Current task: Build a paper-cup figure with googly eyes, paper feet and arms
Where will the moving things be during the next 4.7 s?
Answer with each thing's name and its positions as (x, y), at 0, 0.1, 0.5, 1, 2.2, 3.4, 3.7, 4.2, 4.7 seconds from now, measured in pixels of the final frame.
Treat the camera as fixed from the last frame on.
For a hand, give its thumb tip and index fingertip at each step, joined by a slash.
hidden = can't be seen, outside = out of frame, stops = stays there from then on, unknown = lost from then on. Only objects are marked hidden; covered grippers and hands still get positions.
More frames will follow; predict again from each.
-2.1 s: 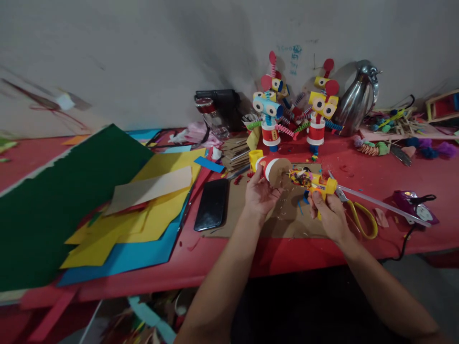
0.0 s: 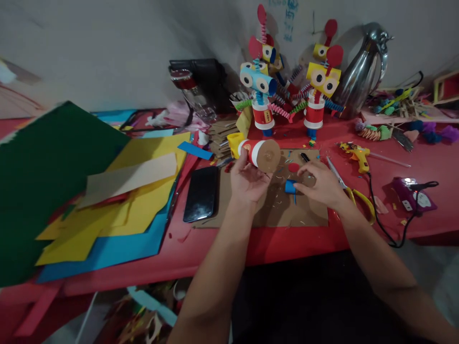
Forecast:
red and white paper-cup figure with yellow head: (255, 152) (253, 152) (254, 152) (254, 152) (266, 156) (267, 156) (266, 155) (266, 155) (258, 153)
short blue paper tube: (291, 186) (291, 184) (285, 186) (289, 180) (288, 162) (286, 161) (286, 161) (287, 162) (300, 155)
left hand: (242, 146)/(253, 145) (238, 145)/(251, 143) (239, 145)/(252, 144) (240, 145)/(251, 146) (263, 149)/(270, 150) (256, 151)/(272, 151) (253, 150)/(267, 151) (258, 151)/(271, 153) (241, 149)/(261, 147)
right hand: (296, 183)/(296, 178) (298, 189)/(295, 182) (291, 189)/(290, 175) (296, 177)/(283, 172) (284, 170)/(286, 160) (284, 172)/(284, 151) (283, 173)/(290, 156) (289, 171)/(284, 174) (300, 162)/(299, 168)

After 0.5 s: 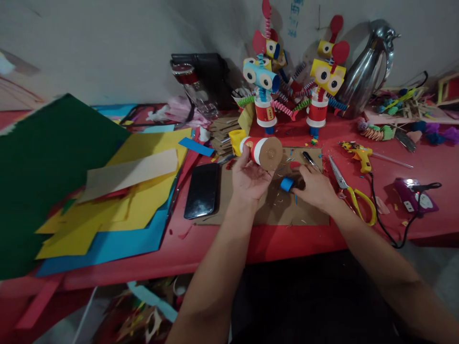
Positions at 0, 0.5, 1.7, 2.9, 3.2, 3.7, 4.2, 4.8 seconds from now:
red and white paper-cup figure with yellow head: (256, 150) (256, 149) (268, 154) (269, 153) (268, 153) (268, 153) (260, 151) (247, 146)
short blue paper tube: (287, 184) (291, 178) (291, 161) (290, 159) (289, 159) (289, 160) (303, 153) (292, 181)
left hand: (241, 143)/(254, 141) (242, 142)/(253, 143) (265, 147)/(272, 148) (258, 148)/(274, 149) (255, 148)/(269, 149) (260, 148)/(273, 151) (243, 146)/(263, 145) (226, 141)/(246, 137)
right hand: (293, 188)/(291, 174) (298, 175)/(284, 171) (286, 168)/(289, 159) (286, 171)/(287, 149) (286, 171)/(293, 154) (291, 170)/(286, 173) (303, 161)/(302, 167) (301, 177)/(303, 168)

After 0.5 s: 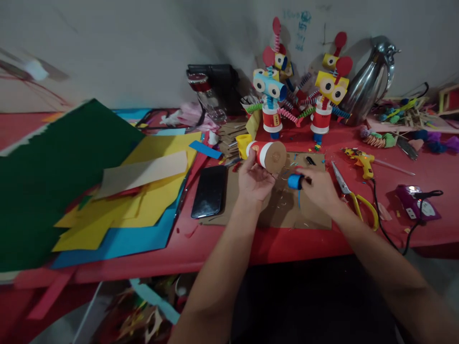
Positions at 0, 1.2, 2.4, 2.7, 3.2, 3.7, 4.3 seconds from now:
red and white paper-cup figure with yellow head: (262, 153) (273, 157) (274, 157) (273, 156) (274, 157) (266, 154) (254, 150)
short blue paper tube: (295, 182) (296, 165) (294, 163) (294, 163) (294, 164) (307, 158) (296, 184)
left hand: (249, 146)/(259, 147) (271, 151)/(277, 152) (264, 152)/(279, 153) (261, 152)/(274, 153) (266, 152)/(278, 155) (250, 150)/(268, 149) (234, 145)/(253, 141)
right hand: (301, 179)/(288, 174) (290, 172)/(293, 163) (290, 174)/(292, 154) (290, 175)/(297, 158) (295, 173)/(290, 176) (307, 165)/(305, 171) (304, 181)/(306, 172)

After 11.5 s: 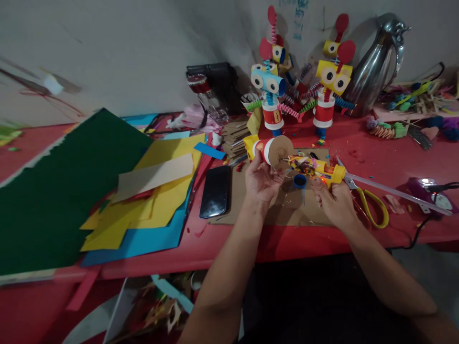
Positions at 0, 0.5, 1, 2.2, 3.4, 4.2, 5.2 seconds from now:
yellow hot glue gun: (321, 170) (325, 165) (370, 151) (370, 156) stops
short blue paper tube: (300, 181) (300, 181) (300, 181) (299, 181) (294, 155) (296, 158) (296, 159)
left hand: (255, 146)/(267, 148) (257, 148)/(264, 145) (263, 150)/(261, 148) (248, 147)/(259, 144) (259, 149)/(277, 149) (271, 149)/(280, 153) (271, 148)/(280, 152)
right hand: (309, 174)/(312, 192) (314, 170)/(318, 188) (363, 157)/(380, 162) (309, 184)/(299, 176) (294, 163)/(291, 166) (296, 166)/(294, 152) (295, 168)/(293, 150)

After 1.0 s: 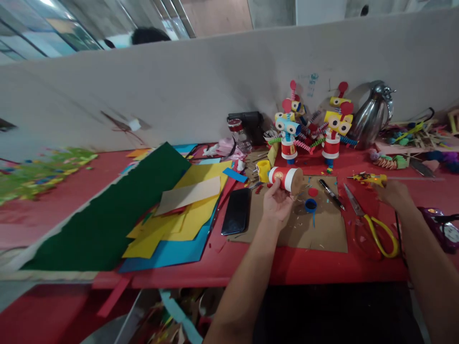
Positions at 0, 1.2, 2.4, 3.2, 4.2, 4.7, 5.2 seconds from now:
red and white paper-cup figure with yellow head: (281, 178) (278, 177) (287, 179) stops
short blue paper tube: (311, 205) (310, 205) (307, 183) (309, 185) stops
left hand: (280, 176)/(279, 175) (268, 174)/(276, 171) (277, 176)/(292, 176) (287, 176)/(294, 180) (287, 175)/(294, 178) (290, 176)/(295, 178) (285, 174)/(293, 181)
right hand: (369, 184)/(384, 190) (319, 208)/(309, 200) (306, 188)/(304, 191) (308, 191)/(306, 180) (307, 193)/(306, 178) (307, 192)/(304, 179) (307, 194)/(310, 182)

